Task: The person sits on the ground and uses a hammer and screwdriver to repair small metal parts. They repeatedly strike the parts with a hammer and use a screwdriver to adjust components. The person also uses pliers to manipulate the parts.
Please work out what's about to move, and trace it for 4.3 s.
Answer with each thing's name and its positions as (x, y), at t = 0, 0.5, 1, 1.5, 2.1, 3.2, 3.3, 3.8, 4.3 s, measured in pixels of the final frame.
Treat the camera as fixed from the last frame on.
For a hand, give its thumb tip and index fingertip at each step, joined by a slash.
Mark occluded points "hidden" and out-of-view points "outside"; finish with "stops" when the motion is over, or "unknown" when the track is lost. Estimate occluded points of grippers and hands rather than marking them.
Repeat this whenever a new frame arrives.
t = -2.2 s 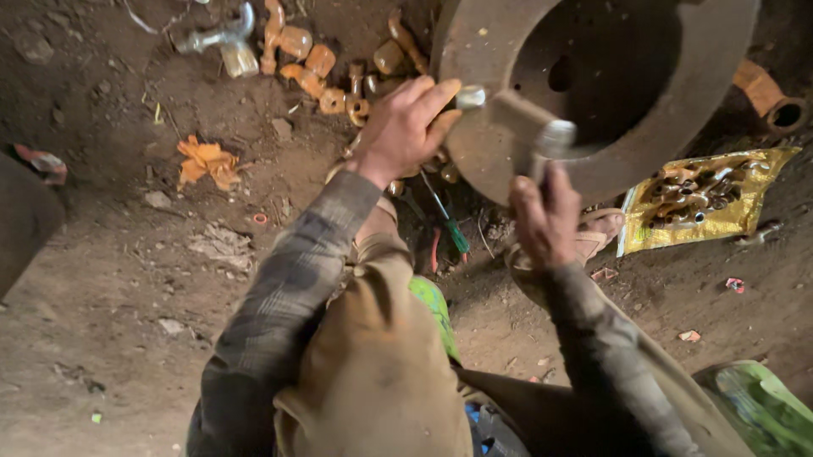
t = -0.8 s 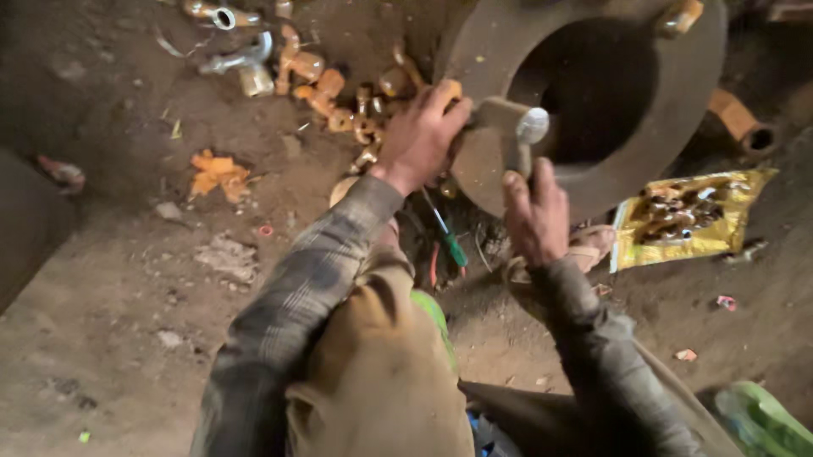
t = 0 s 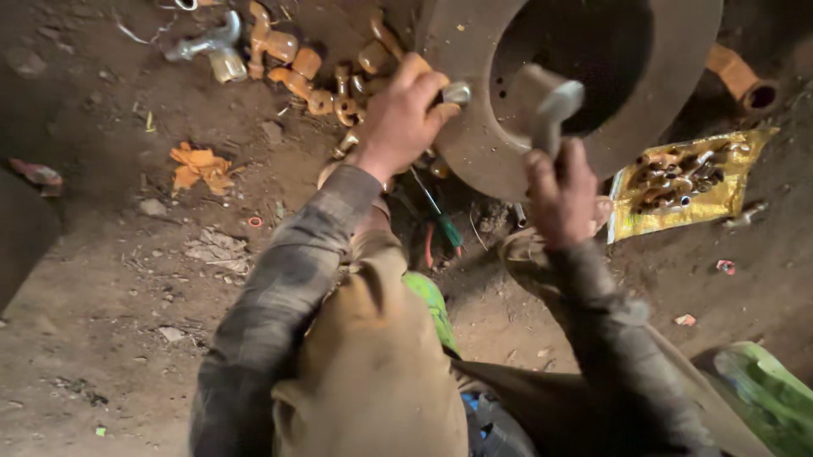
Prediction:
metal hammer: (546, 117) (499, 155) (505, 162) stops
chrome and rusty metal tap: (452, 94) (447, 128) (461, 171) (399, 149) (390, 160) outside outside (501, 452) (520, 454)
green-handled screwdriver: (441, 216) (441, 216) (441, 216) (440, 213) (477, 223) outside outside (556, 428) (573, 399)
left hand: (463, 104)/(448, 83) (444, 109)/(436, 108) (462, 205)/(462, 157) (404, 168)/(405, 117) (371, 152)/(383, 118) outside/(515, 436) outside/(517, 427) outside outside
right hand: (527, 139)/(538, 145) (482, 174)/(522, 144) (456, 199)/(470, 149) (419, 214)/(432, 201) (484, 251)/(487, 229) outside outside (540, 413)/(507, 378) (550, 403)/(524, 347)

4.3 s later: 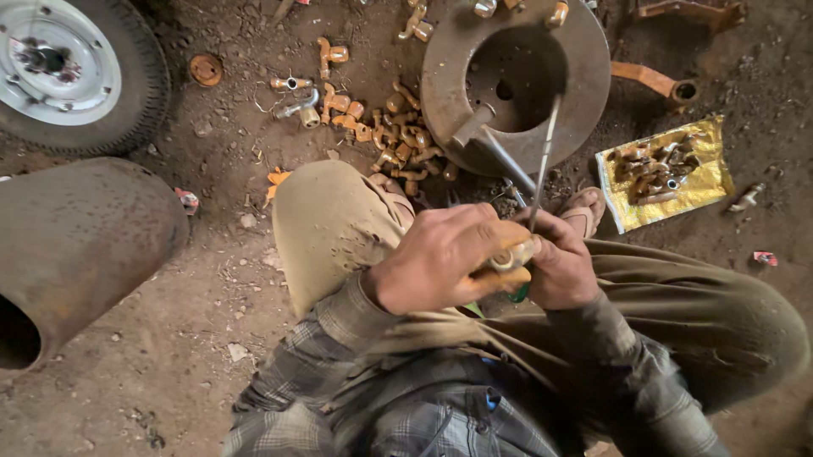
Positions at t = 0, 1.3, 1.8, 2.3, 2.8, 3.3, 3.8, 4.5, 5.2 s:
chrome and rusty metal tap: (509, 256) (410, 175) (447, 153) (464, 170) (475, 165) (476, 166) (471, 162) (472, 160) (469, 170)
green-handled screwdriver: (536, 203) hidden (443, 234) stops
red-handled pliers: hidden hidden (492, 212) (491, 261) (492, 259) (493, 253) (491, 249) (490, 236) (497, 243)
left hand: (520, 286)/(523, 237) (407, 173)/(406, 163) (439, 117)/(456, 129) (475, 151)/(477, 146) (497, 168)/(493, 154) (501, 169)/(492, 153) (495, 164)/(489, 150) (489, 156)/(482, 143) (485, 150)/(465, 163)
right hand: (535, 241)/(512, 219) (452, 225)/(470, 197) (487, 268)/(478, 245) (507, 330)/(484, 314) (509, 329)/(496, 307) (502, 321)/(495, 294) (499, 302)/(489, 266) (494, 279)/(493, 232) (502, 284)/(503, 240)

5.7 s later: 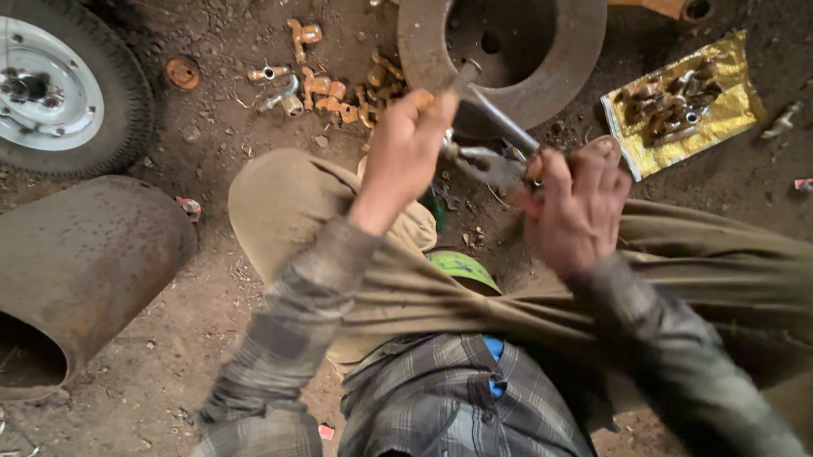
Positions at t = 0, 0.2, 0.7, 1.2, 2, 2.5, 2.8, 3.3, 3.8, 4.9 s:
chrome and rusty metal tap: (446, 138) (441, 136) (438, 167) (431, 167) (450, 155) (443, 159) (454, 151) (453, 152) (472, 166) (512, 173)
red-handled pliers: (503, 174) (500, 218) (488, 243) (492, 259) (500, 186) (505, 189) (520, 197) (471, 204) (521, 165) (521, 165)
left hand: (449, 95)/(435, 127) (443, 104)/(432, 129) (453, 138)/(445, 151) (468, 163)/(454, 166) (460, 119)/(438, 149) (455, 130)/(451, 141) (459, 169)/(466, 156) (447, 139)/(453, 151) (473, 174)/(471, 166) (531, 172)/(520, 179)
right hand: (523, 188)/(543, 166) (512, 267)/(505, 246) (539, 319)/(480, 285) (549, 328)/(479, 287) (509, 214)/(525, 169) (528, 209)/(539, 168) (538, 206)/(553, 171) (475, 221)/(483, 195) (500, 180)/(499, 195) (522, 208)/(541, 187)

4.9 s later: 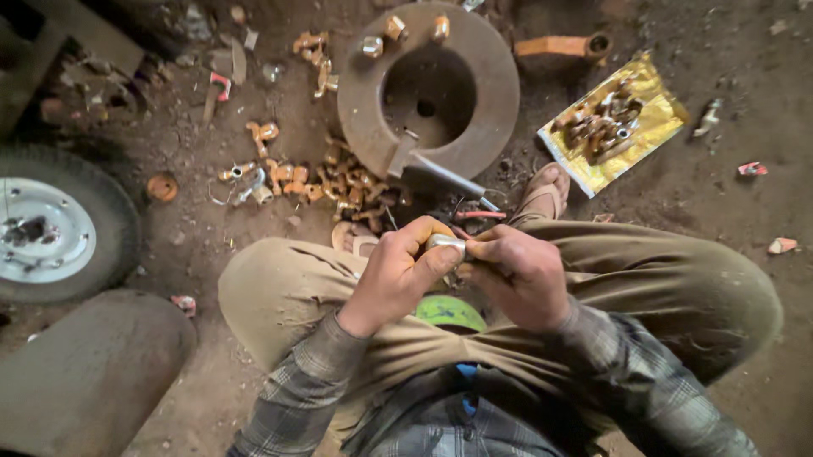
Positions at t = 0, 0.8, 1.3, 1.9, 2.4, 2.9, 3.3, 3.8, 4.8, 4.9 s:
chrome and rusty metal tap: (445, 245) (447, 252) (448, 256) (436, 259) (439, 260) (450, 273) (437, 262) (442, 266) (445, 274) (447, 272)
small brass valve insert: hidden hidden hidden hidden (455, 266) (458, 265) (461, 263) (464, 267) (471, 273) hidden
left hand: (454, 248)/(453, 248) (441, 246)/(440, 263) (437, 248)/(428, 257) (434, 252)/(428, 260) (439, 256)/(435, 259) (454, 293)/(459, 264) (445, 281)/(445, 249) (443, 289)/(447, 247) (437, 293)/(451, 255) (438, 293)/(451, 255)
right hand: (464, 271)/(474, 251) (471, 276)/(473, 251) (480, 269)/(477, 248) (452, 286)/(459, 257) (452, 287)/(463, 259) (471, 283)/(475, 273) (466, 277)/(470, 263) (468, 284)/(472, 261) stops

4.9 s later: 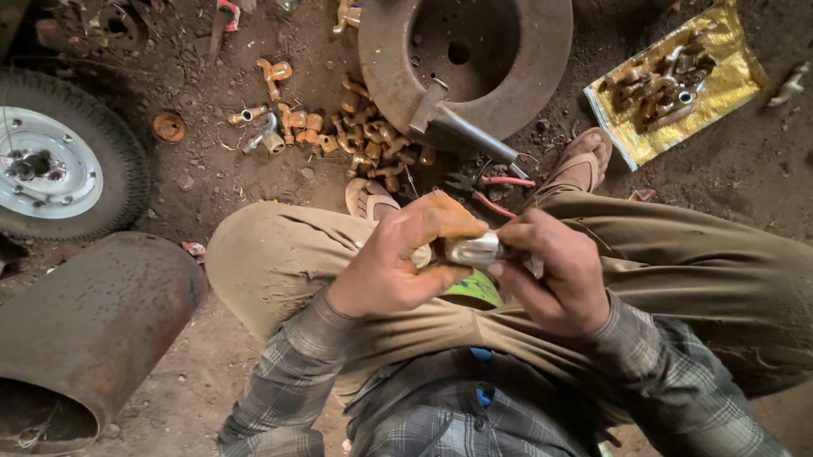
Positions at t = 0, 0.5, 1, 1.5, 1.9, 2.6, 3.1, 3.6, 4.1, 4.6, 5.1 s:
chrome and rusty metal tap: (471, 249) (492, 261) (470, 242) (469, 243) (462, 244) (469, 255) (465, 250) (474, 255) (460, 242) (447, 241) (450, 242)
left hand: (459, 271)/(480, 231) (491, 292)/(493, 235) (468, 268)/(469, 223) (467, 267)/(469, 223) (460, 269)/(463, 223) (468, 281)/(469, 234) (459, 276)/(460, 228) (460, 267)/(480, 249) (454, 262)/(455, 223) (444, 260)/(445, 218) (444, 264)/(449, 222)
right hand: (496, 265)/(501, 240) (528, 244)/(498, 231) (510, 237)/(489, 245) (508, 243)/(497, 254) (500, 259)/(498, 242) (494, 265)/(500, 249) (495, 264)/(501, 246) (498, 244)/(501, 274) (502, 255)/(499, 234) (517, 244)/(496, 244) (478, 271)/(485, 237)

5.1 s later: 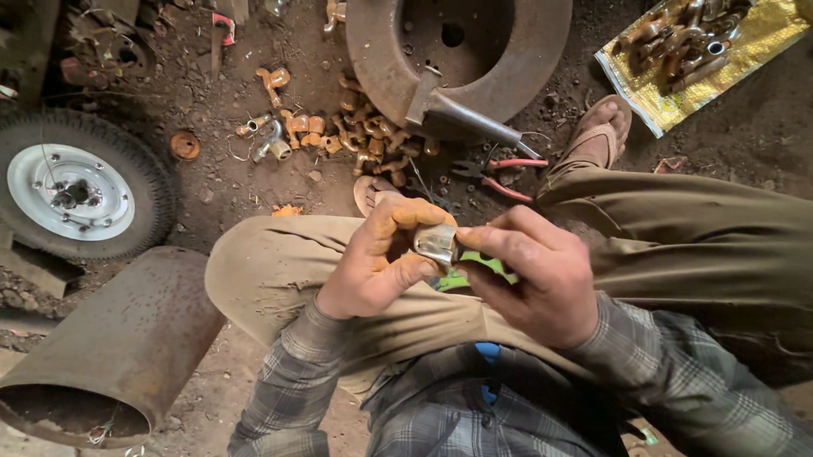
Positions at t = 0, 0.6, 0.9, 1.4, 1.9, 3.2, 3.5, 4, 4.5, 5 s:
chrome and rusty metal tap: (436, 242) (448, 258) (452, 251) (449, 244) (450, 249) (414, 233) (407, 232) (400, 244) (412, 217) (388, 217)
left hand: (433, 266)/(435, 221) (440, 281)/(447, 234) (429, 257)/(451, 237) (441, 270)/(441, 217) (436, 268)/(445, 224) (377, 230)/(417, 204) (364, 229)/(410, 203) (359, 240)/(404, 215) (382, 208)/(411, 187) (359, 195)/(393, 199)
right hand: (467, 271)/(469, 236) (475, 272)/(483, 245) (479, 261)/(488, 234) (475, 267)/(482, 229) (478, 269)/(487, 236) (506, 255)/(481, 229) (509, 251)/(490, 239) (563, 170)/(541, 193) (684, 66)/(694, 63) (523, 145)/(527, 132)

